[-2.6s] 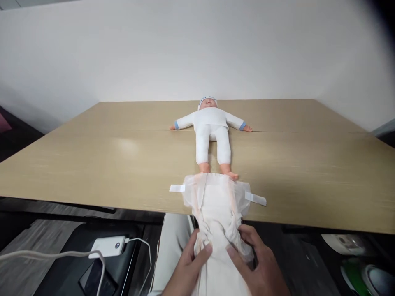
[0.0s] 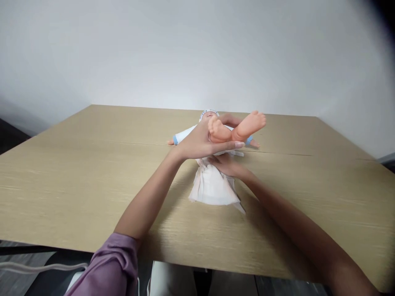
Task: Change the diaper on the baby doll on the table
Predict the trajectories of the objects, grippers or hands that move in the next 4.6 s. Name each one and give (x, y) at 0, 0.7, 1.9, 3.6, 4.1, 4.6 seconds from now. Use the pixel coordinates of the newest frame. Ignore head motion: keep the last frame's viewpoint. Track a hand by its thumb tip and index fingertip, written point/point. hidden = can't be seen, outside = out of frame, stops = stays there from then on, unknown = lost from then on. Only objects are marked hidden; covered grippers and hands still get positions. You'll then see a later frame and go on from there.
baby doll in white outfit: (211, 138) (216, 149) (214, 149) (213, 162) stops
white disposable diaper: (214, 183) (214, 182) (214, 182) (213, 168) (212, 170) (213, 176)
left hand: (244, 145)/(244, 132) (211, 192)/(214, 176) (189, 186)/(207, 181) (209, 147)/(203, 155) (209, 144)/(208, 144) (240, 173)/(236, 161)
right hand: (216, 154)/(210, 148) (249, 187)/(237, 177) (246, 192)/(233, 186) (229, 153)/(225, 157) (248, 174)/(249, 173) (245, 174)/(252, 182)

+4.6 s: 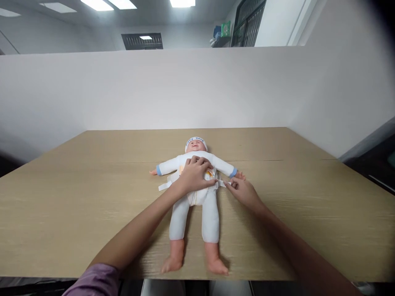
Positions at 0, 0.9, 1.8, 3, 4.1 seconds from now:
left hand: (217, 181)/(214, 170) (207, 176)/(207, 156) (171, 185)/(162, 188) (178, 174)/(176, 171) (193, 198)/(190, 199)
right hand: (225, 182)/(232, 189) (207, 186)/(201, 169) (181, 175)/(191, 173) (188, 170)/(194, 175) (203, 204)/(200, 197)

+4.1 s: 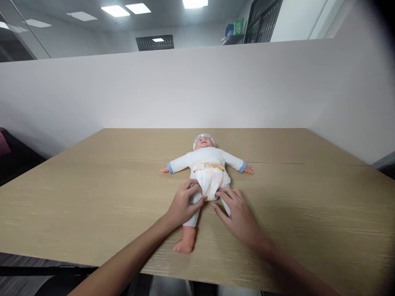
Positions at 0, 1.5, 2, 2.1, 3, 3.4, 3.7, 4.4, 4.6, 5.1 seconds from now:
baby doll in white outfit: (209, 169) (207, 170) (207, 170) (207, 170) (207, 169) (207, 170) (210, 176) outside outside outside
white disposable diaper: (210, 180) (208, 183) (207, 183) (207, 183) (207, 183) (207, 183) (213, 192) hidden outside outside
left hand: (206, 197)/(203, 198) (203, 190)/(201, 193) (197, 183)/(196, 189) (194, 182)/(194, 188) (186, 166)/(183, 157) (187, 166)/(181, 160) (189, 176)/(181, 177) outside outside unknown
right hand: (216, 204)/(213, 197) (217, 195)/(218, 196) (226, 188)/(226, 190) (230, 185)/(228, 182) (231, 170)/(230, 157) (231, 168)/(234, 160) (230, 175)/(229, 172) outside outside outside

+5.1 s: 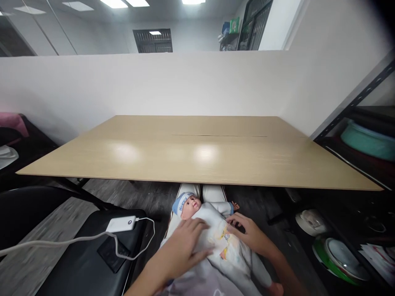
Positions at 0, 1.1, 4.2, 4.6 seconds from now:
baby doll in white outfit: (215, 237) (215, 248) (207, 238) (206, 236)
white disposable diaper: (228, 248) (238, 257) hidden hidden
left hand: (210, 251)/(210, 232) (232, 252)/(229, 241) (240, 266)/(239, 243) (237, 267)/(239, 242)
right hand: (229, 224)/(226, 224) (242, 242)/(245, 258) (239, 199)/(234, 200) (218, 211)/(211, 194)

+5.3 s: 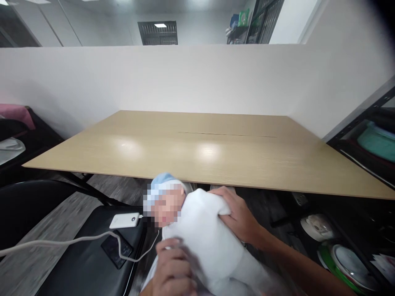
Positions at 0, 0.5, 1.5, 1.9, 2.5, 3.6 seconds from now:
baby doll in white outfit: (215, 251) (226, 199) (219, 177) (212, 153) (209, 132) (209, 129)
left hand: (199, 276)/(203, 271) (196, 181)/(193, 166) (188, 168)/(185, 161) (190, 148)/(185, 144) (188, 131)/(185, 126) (186, 131)/(184, 125)
right hand: (222, 212)/(210, 197) (245, 173)/(244, 166) (247, 172)/(244, 165) (235, 150)/(234, 146) (229, 134)/(231, 129) (233, 133)/(233, 129)

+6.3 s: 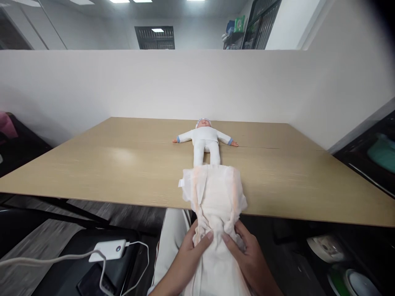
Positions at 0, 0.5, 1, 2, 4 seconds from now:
baby doll in white outfit: (206, 140) (206, 140) (206, 140) (206, 138) (202, 130)
white disposable diaper: (215, 222) (210, 213) (211, 208) (209, 203) (207, 165)
left hand: (213, 231)/(213, 218) (208, 224)/(210, 221) (186, 201)/(190, 200) (210, 172)/(217, 170) (216, 129)/(216, 124)
right hand: (223, 235)/(220, 224) (220, 214)/(222, 206) (200, 204)/(196, 186) (199, 205)/(196, 183) (209, 145)/(207, 137)

